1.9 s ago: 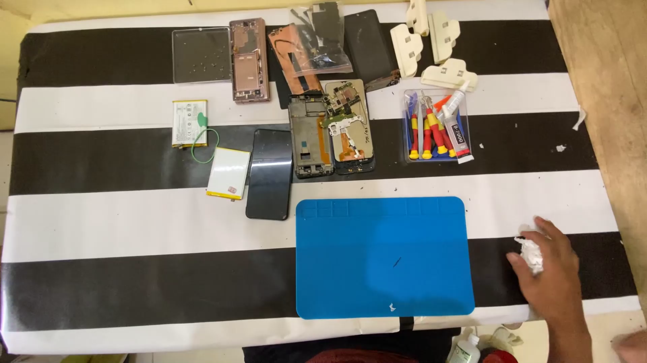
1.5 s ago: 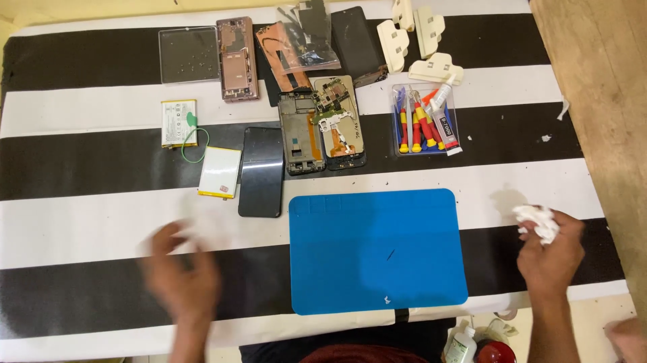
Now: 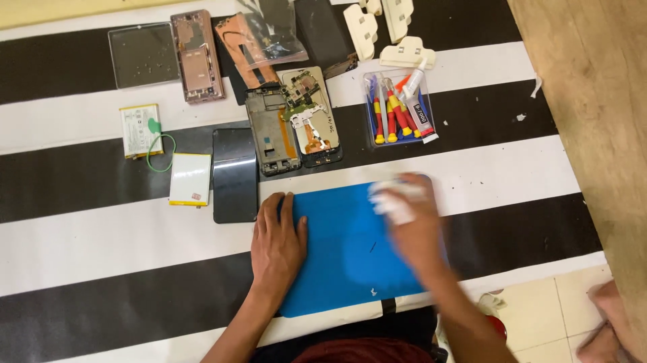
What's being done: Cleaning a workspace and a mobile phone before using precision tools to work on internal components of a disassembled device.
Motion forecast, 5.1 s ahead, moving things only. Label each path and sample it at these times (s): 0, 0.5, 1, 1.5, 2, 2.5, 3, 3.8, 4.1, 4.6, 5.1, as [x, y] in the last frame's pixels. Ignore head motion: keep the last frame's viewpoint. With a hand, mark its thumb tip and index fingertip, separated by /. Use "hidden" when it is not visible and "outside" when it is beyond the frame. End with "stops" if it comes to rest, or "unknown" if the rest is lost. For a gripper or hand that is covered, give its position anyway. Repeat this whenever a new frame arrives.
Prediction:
crumpled white tissue: [394, 200] [408, 187] [425, 177] [437, 176] [444, 166] [445, 172] [435, 181] [397, 196] [428, 190] [416, 185] [377, 190]
left hand: [304, 218]/[290, 196] [302, 219]/[290, 198] [302, 220]/[290, 195] [294, 218]/[291, 196] [293, 219]/[291, 197] [259, 192]/[221, 165] [297, 214]/[287, 190] [283, 214]/[282, 203] stops
right hand: [391, 204]/[385, 190] [410, 206]/[393, 193] [430, 190]/[424, 174] [448, 181]/[435, 172] [443, 175]/[438, 165] [448, 171]/[440, 163] [430, 179]/[424, 176] [408, 189]/[398, 185] [420, 192]/[415, 175] [425, 194]/[412, 188] [382, 198]/[370, 192]

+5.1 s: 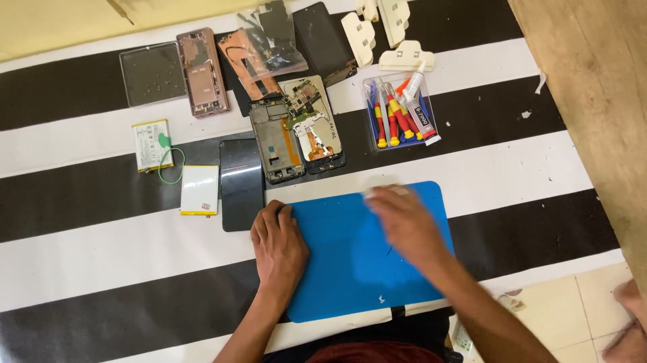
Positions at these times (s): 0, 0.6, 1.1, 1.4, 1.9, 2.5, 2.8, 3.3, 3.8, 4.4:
crumpled white tissue: [382, 193] [498, 173] [398, 198] [395, 197] [361, 178] [444, 162] [361, 181] [348, 192] [335, 203] [407, 206]
green smartphone with black screen: [242, 185] [242, 185] [241, 177] [226, 176] [302, 219] [296, 215] [294, 215] [287, 216] [288, 198] [268, 194]
left hand: [291, 219]/[290, 209] [291, 217]/[289, 206] [264, 205]/[217, 174] [251, 199]/[203, 177] [309, 253]/[322, 193] [295, 244]/[317, 187] [294, 242]/[315, 186] [291, 240]/[304, 183] [287, 209]/[310, 169] [268, 198]/[283, 166]
right hand: [388, 200]/[375, 195] [491, 178]/[484, 171] [397, 203]/[386, 195] [398, 205]/[386, 196] [362, 192]/[351, 188] [437, 174]/[429, 167] [378, 191]/[362, 188] [418, 189]/[403, 182] [349, 213]/[337, 212] [423, 220]/[411, 215]

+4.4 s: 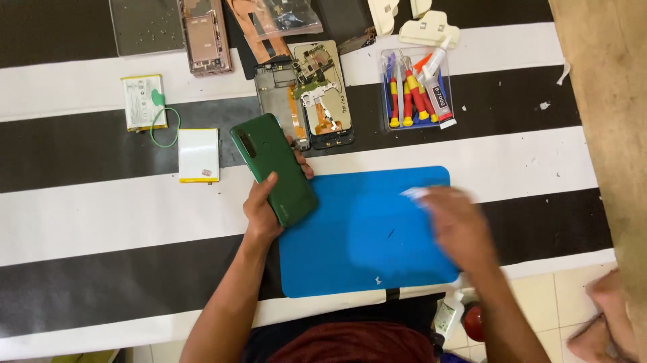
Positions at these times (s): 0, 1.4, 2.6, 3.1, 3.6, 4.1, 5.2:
crumpled white tissue: [416, 194] [337, 156] [389, 182] [333, 159] [342, 187] [319, 208] [319, 202]
green smartphone with black screen: [274, 170] [317, 205] [302, 187] [323, 192] [315, 183] [310, 182] [313, 188]
left hand: [275, 174]/[291, 141] [286, 184]/[345, 191] [253, 177]/[334, 171] [305, 179]/[336, 187] [294, 171]/[325, 179] [286, 169]/[326, 166] [306, 185]/[334, 169]
right hand: [431, 210]/[419, 203] [346, 176]/[328, 169] [396, 167]/[379, 163] [337, 163]/[338, 156] [335, 183]/[330, 168] [333, 209]/[314, 210] [320, 196]/[314, 191]

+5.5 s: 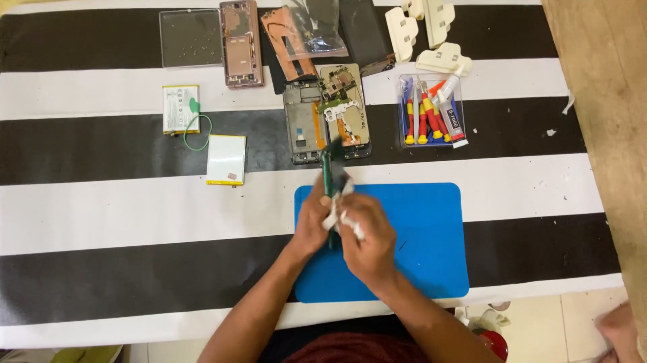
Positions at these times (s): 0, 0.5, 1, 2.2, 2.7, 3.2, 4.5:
crumpled white tissue: [342, 213] [369, 177] [344, 181] [352, 221] [340, 222] [336, 233] [373, 190]
green smartphone with black screen: [332, 193] [337, 198] [338, 210] [333, 205] [330, 201] [333, 200] [326, 194]
left hand: [332, 191]/[339, 165] [322, 179]/[342, 160] [312, 186]/[335, 182] [313, 176]/[334, 165] [294, 178]/[351, 175] [300, 168]/[359, 173] [288, 169]/[340, 159]
right hand: [342, 209]/[338, 209] [373, 180]/[371, 168] [337, 186]/[332, 181] [353, 219]/[349, 218] [340, 228]/[334, 225] [339, 233]/[336, 231] [377, 191]/[366, 184]

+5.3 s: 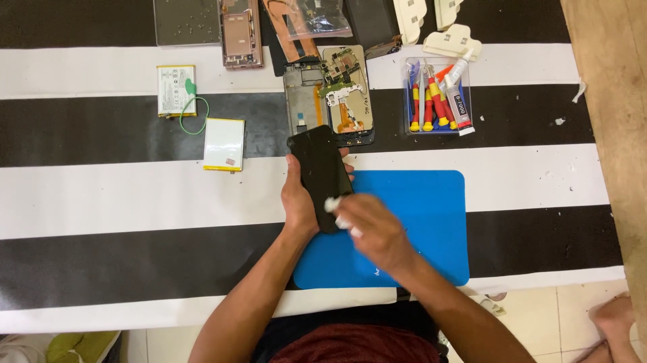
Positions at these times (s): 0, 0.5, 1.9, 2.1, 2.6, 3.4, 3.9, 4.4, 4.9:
crumpled white tissue: [339, 214] [348, 218] [375, 170] [353, 173] [347, 183] [346, 177] [416, 181] [493, 167] [604, 226]
green smartphone with black screen: [321, 179] [324, 183] [344, 199] [343, 201] [337, 196] [341, 200] [339, 194] [331, 189] [329, 184]
left hand: [288, 148]/[343, 144] [292, 151]/[345, 146] [320, 176]/[341, 189] [318, 177]/[338, 193] [313, 180]/[333, 205] [319, 182]/[342, 204] [319, 166]/[349, 181] [325, 167]/[351, 158] [322, 167]/[345, 150]
right hand: [347, 214]/[333, 207] [352, 217]/[340, 210] [365, 171]/[355, 174] [348, 166]/[338, 166] [348, 179]/[336, 178] [344, 174]/[334, 170] [396, 178]/[394, 175] [468, 172]/[473, 160] [583, 226]/[592, 222]

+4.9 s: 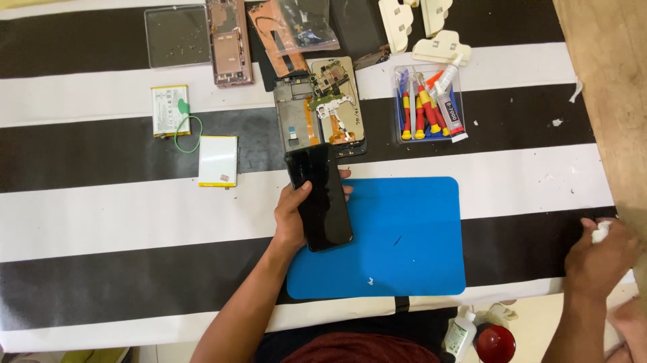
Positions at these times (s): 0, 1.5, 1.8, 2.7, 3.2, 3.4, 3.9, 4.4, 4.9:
crumpled white tissue: [602, 232] hidden hidden [589, 224] stops
green smartphone with black screen: [319, 198] [312, 200] [309, 200] [307, 193] [317, 198] [327, 184] [335, 190] [326, 192] [313, 190]
left hand: [311, 182]/[335, 162] [293, 185]/[328, 164] [292, 186]/[325, 162] [276, 175]/[319, 154] [292, 172]/[328, 160] [308, 175]/[313, 156] [320, 174]/[320, 154] [309, 178]/[332, 163] [302, 173]/[331, 153]
right hand: [589, 227]/[598, 223] [642, 206]/[618, 218] outside/[632, 210] unknown

